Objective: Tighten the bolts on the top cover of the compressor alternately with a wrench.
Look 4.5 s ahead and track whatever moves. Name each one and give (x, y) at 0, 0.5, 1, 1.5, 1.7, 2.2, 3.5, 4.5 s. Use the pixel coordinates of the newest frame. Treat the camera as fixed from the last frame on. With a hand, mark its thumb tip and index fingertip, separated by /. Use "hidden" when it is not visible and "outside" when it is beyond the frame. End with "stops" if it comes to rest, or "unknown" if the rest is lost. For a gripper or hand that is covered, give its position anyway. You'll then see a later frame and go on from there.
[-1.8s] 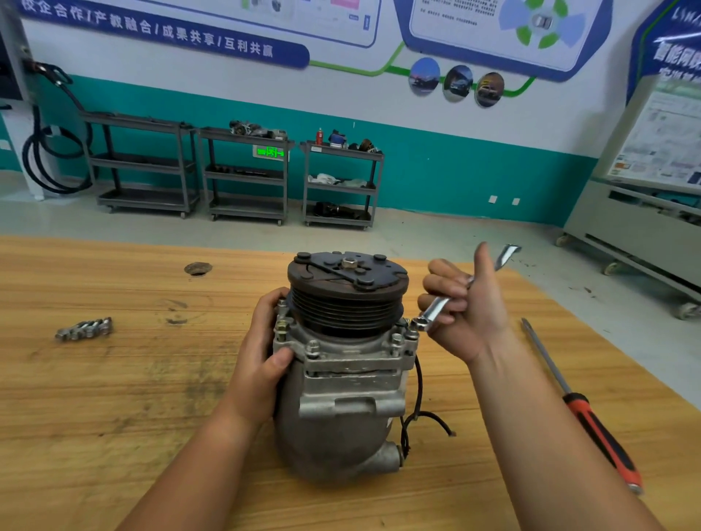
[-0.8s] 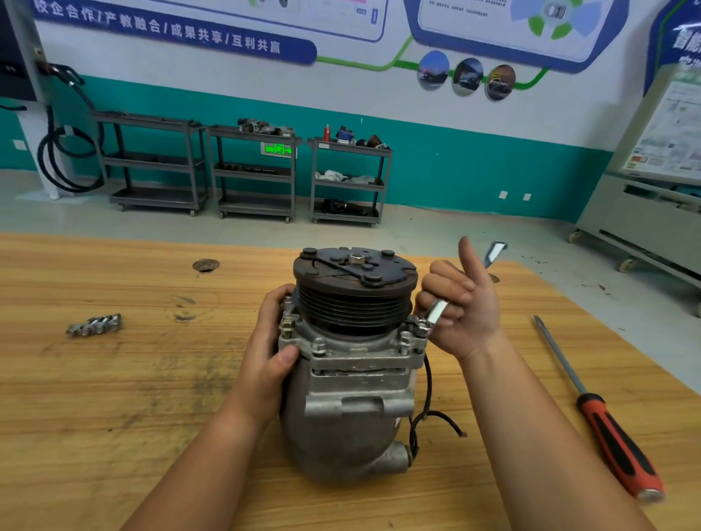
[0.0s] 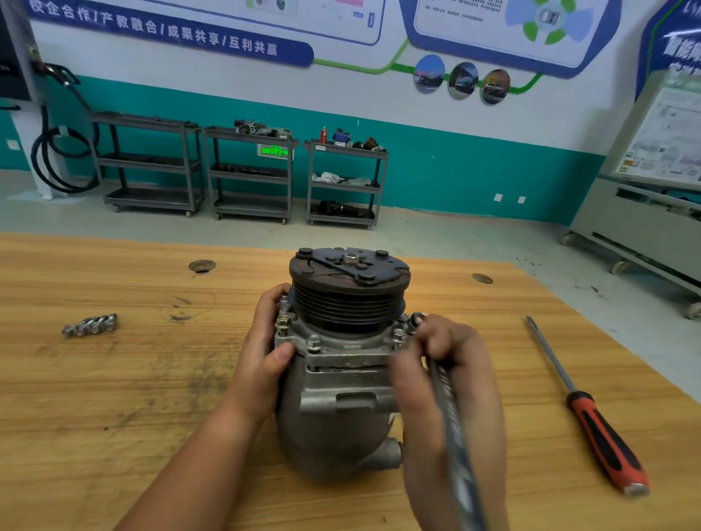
silver offset ring wrench: (451, 422) (482, 298) (508, 311) (523, 397) (531, 313) (468, 283) (455, 277) (505, 285)
right hand: (384, 369)/(415, 355) (497, 251)/(474, 298) (522, 258)/(489, 309) (542, 372)/(498, 382) (570, 257)/(512, 311) (465, 231)/(464, 284) (415, 246)/(427, 288) (513, 234)/(495, 291)

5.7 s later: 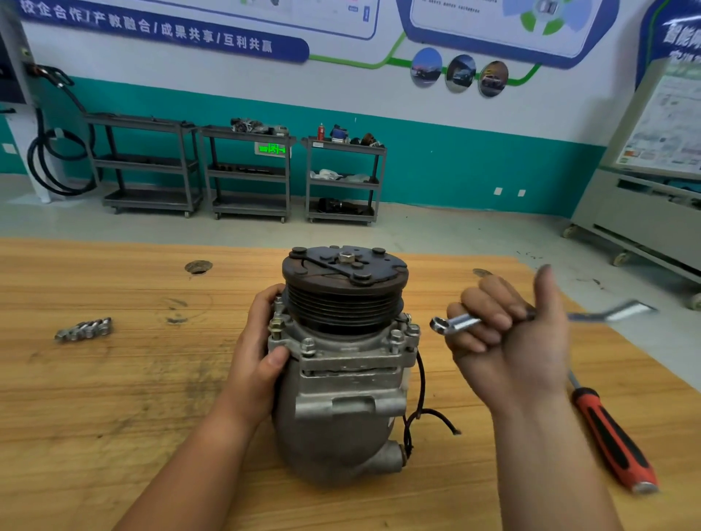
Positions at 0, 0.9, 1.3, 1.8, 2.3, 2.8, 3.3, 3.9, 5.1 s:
silver offset ring wrench: (533, 315) (478, 426) (494, 288) (472, 272) (538, 437) outside (508, 502) (473, 278) (544, 367)
gray metal compressor with black pulley: (343, 363) (341, 365) (343, 364) (343, 363) (342, 367) (353, 373) (353, 373) (341, 363) (342, 364)
left hand: (301, 334)/(300, 286) (301, 333)/(301, 286) (302, 340)/(300, 287) (302, 338)/(302, 286) (297, 355)/(287, 284) (429, 528)/(388, 522) (403, 477)/(414, 448) (285, 324)/(297, 291) (272, 298)/(297, 294)
right hand: (546, 261)/(520, 318) (417, 340)/(419, 361) (493, 235)/(484, 291) (441, 228)/(456, 281) (460, 338)/(466, 381) outside (440, 498)/(471, 505) (441, 286)/(465, 299) (433, 323)/(504, 357)

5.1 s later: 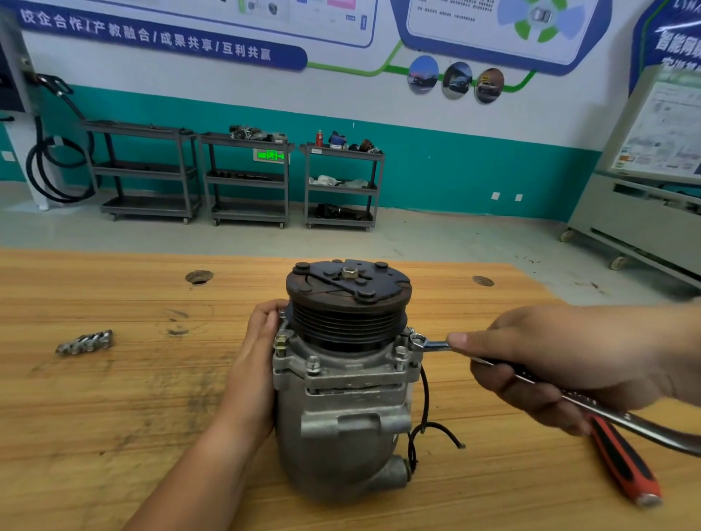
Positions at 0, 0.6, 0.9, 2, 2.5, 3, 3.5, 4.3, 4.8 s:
silver offset ring wrench: (548, 385) (565, 393) (493, 295) (502, 306) (574, 338) (496, 279) (476, 297) (533, 352) (570, 415)
left hand: (275, 312)/(300, 308) (277, 317)/(293, 314) (281, 318)/(294, 313) (273, 313)/(295, 309) (264, 327)/(285, 314) (292, 365)/(286, 310) (296, 345)/(297, 301) (297, 354)/(298, 307) (298, 374)/(298, 315)
right hand: (437, 339)/(508, 375) (491, 354)/(497, 384) (450, 308)/(429, 313) (439, 340)/(467, 340) (432, 321)/(441, 347) (450, 312)/(450, 311) (427, 335)/(433, 327) (409, 339)/(461, 366) (440, 396)/(458, 406)

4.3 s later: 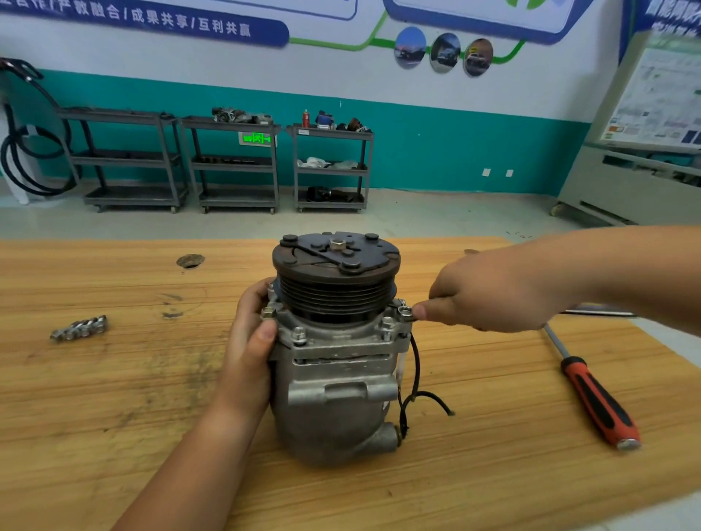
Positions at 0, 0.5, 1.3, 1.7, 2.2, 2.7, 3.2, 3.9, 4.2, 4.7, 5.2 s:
silver offset ring wrench: (520, 310) (555, 363) (582, 387) (585, 480) (598, 390) (579, 379) outside (601, 397) (581, 369) (571, 399) outside
gray metal compressor with black pulley: (336, 346) (323, 365) (375, 433) (407, 457) (451, 481) (472, 498) (443, 442) (457, 438) (436, 426) (447, 434) (436, 438)
left hand: (292, 321)/(291, 281) (294, 339)/(292, 288) (306, 396)/(297, 303) (335, 429)/(301, 317) (378, 425)/(311, 330) (349, 447)/(305, 322) (312, 324)/(311, 301) (306, 325)/(333, 308) (306, 317)/(323, 316) (306, 318)/(332, 304) (309, 311)/(328, 300)
right hand: (401, 305)/(453, 328) (432, 355)/(449, 362) (521, 351)/(490, 373) (515, 420)/(481, 429) (562, 400)/(498, 360) (519, 381)/(492, 387) (490, 451)/(490, 500) (556, 403)/(509, 382) (545, 385)/(484, 364) (515, 387)/(506, 406) (505, 445)/(506, 480)

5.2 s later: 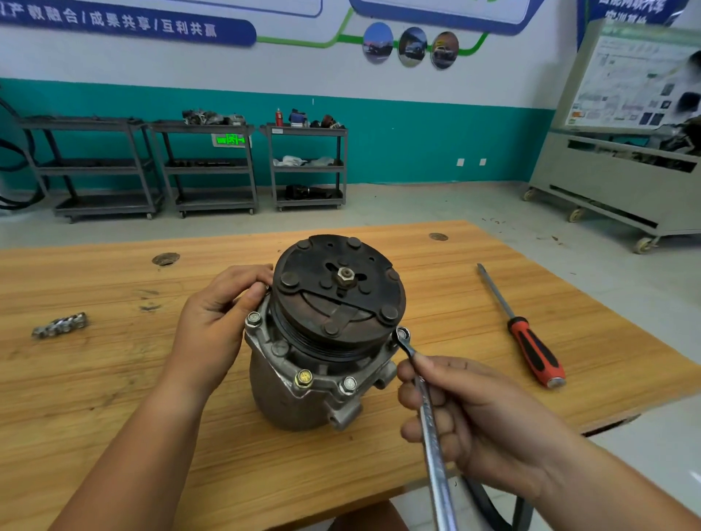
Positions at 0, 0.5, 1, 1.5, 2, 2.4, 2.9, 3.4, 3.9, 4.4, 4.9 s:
silver offset ring wrench: (432, 443) (476, 416) (505, 335) (471, 294) (480, 424) (371, 428) (507, 342) (509, 380) (418, 444) (544, 507) (547, 408)
left hand: (266, 283)/(280, 270) (270, 318)/(258, 299) (260, 316)/(274, 308) (268, 268)/(278, 263) (309, 270)/(311, 261) (308, 268)/(308, 263) (314, 268)/(318, 268) (307, 269)/(326, 269) (282, 230)/(292, 220) (523, 506)/(485, 353) (548, 488)/(574, 431)
right hand: (413, 363)/(407, 382) (479, 353)/(422, 355) (469, 341)/(429, 337) (442, 311)/(408, 309) (429, 361)/(440, 391) (394, 361)/(363, 372) (467, 339)/(438, 342) (441, 348)/(452, 375) (473, 452)/(394, 355) (429, 430)/(409, 419) (553, 360)/(504, 343)

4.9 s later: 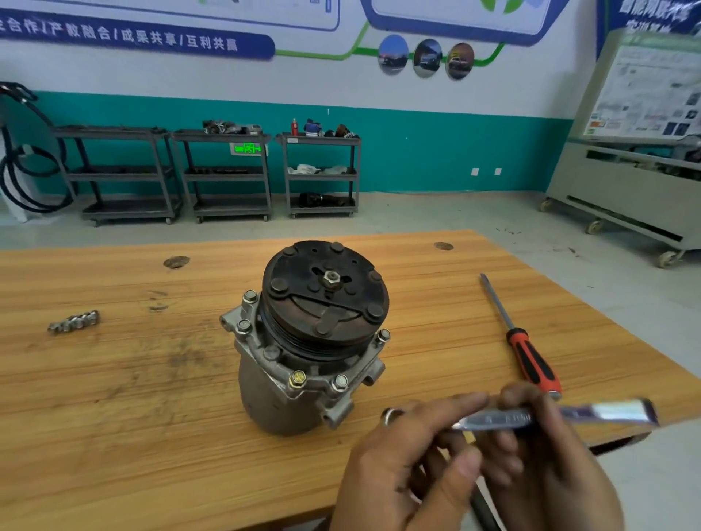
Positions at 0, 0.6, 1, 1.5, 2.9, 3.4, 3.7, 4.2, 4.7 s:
silver offset ring wrench: (520, 417) (475, 324) (448, 306) (384, 317) (424, 307) (351, 370) (384, 341) (430, 301) (408, 268)
gray metal compressor with black pulley: (312, 337) (311, 336) (319, 333) (308, 316) (289, 293) stops
left hand: (503, 493)/(529, 438) (375, 439)/(232, 327) (348, 426)/(217, 327) (312, 392)/(243, 288) (264, 342)/(235, 275) (266, 345)/(228, 266) stops
right hand: (537, 371)/(488, 352) (479, 324)/(462, 323) (442, 290)/(430, 282) (365, 286)/(352, 288) (414, 310)/(379, 300) (330, 401)/(317, 351) unknown

